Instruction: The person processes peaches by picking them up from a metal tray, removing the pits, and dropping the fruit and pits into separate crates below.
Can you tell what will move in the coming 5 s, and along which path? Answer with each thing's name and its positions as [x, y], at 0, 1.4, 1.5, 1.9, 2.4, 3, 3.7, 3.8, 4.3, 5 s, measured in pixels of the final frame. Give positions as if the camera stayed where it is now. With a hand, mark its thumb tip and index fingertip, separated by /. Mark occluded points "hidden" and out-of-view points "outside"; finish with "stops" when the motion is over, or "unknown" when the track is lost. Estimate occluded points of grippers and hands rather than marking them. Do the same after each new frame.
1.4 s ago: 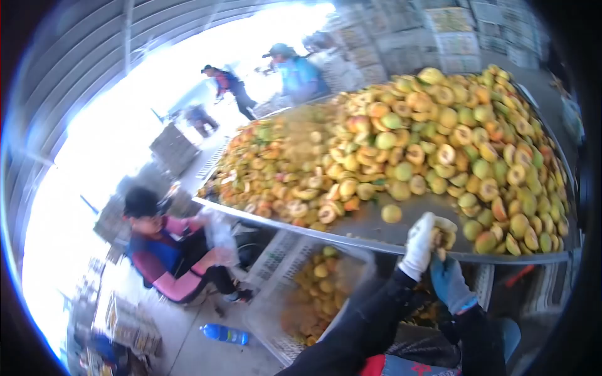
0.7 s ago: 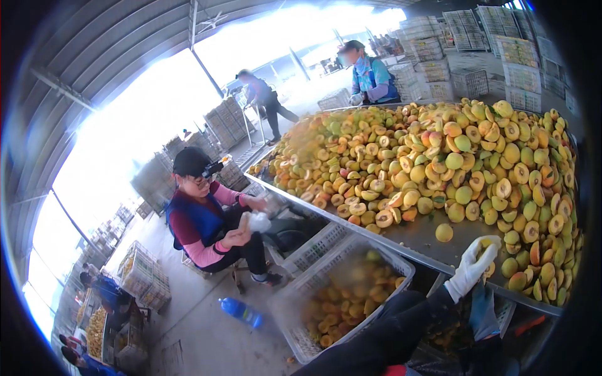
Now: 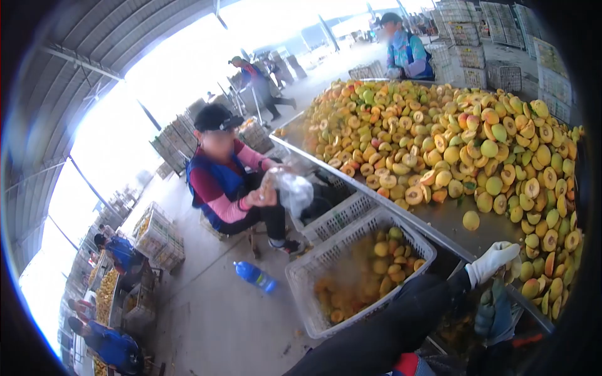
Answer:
yellow peach half: [509, 268] [405, 239] hidden hidden hidden hidden hidden hidden hidden hidden
small pitting tool: hidden [496, 304] [495, 300] [497, 303] [513, 281] [503, 281] hidden hidden hidden hidden
left hand: [517, 244]/[514, 266] [419, 236]/[414, 234] [430, 225]/[428, 221] [509, 271]/[513, 258] [518, 241]/[522, 254] [512, 243]/[518, 255] [513, 254]/[509, 269] [511, 253]/[504, 271] [510, 245]/[507, 262] [511, 247]/[508, 264]
right hand: [496, 286]/[487, 300] [491, 309]/[498, 308] [489, 306]/[496, 306] [493, 308]/[497, 309] [506, 286]/[510, 285] [496, 285]/[497, 285] [488, 292]/[482, 293] [490, 291]/[483, 295] [494, 282]/[481, 296] [496, 281]/[483, 299]

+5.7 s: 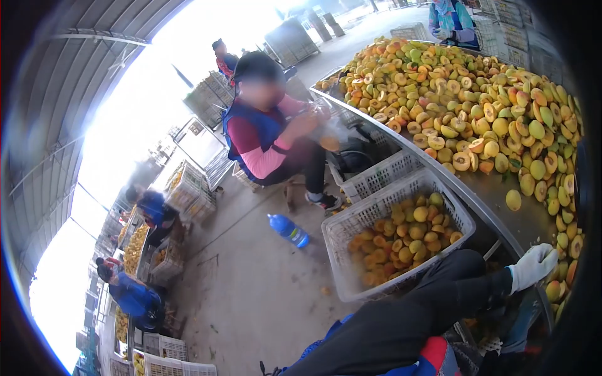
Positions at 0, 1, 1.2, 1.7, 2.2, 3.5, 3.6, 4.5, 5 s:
yellow peach half: hidden [539, 277] [534, 248] [540, 265] [535, 244] hidden hidden hidden hidden
yellow peach half: [514, 199] [514, 199] [514, 199] [514, 199] hidden [518, 200] [525, 200] [546, 255] [547, 260]
small pitting tool: hidden [525, 294] [506, 306] [530, 284] [508, 313] hidden hidden [538, 270] hidden
left hand: [553, 251]/[549, 263] [551, 241]/[552, 261] [543, 216]/[547, 227] [550, 238]/[550, 254] [543, 212]/[546, 217] [525, 216]/[524, 196] [532, 214]/[533, 203] [557, 233]/[559, 243] [559, 242]/[559, 252]
right hand: [531, 286]/[518, 296] [519, 296]/[516, 296] [502, 309]/[503, 309] [526, 287]/[523, 284] [506, 312]/[507, 314] [516, 294]/[523, 291] [524, 287]/[530, 285] [530, 276]/[532, 268] [533, 275]/[523, 279]

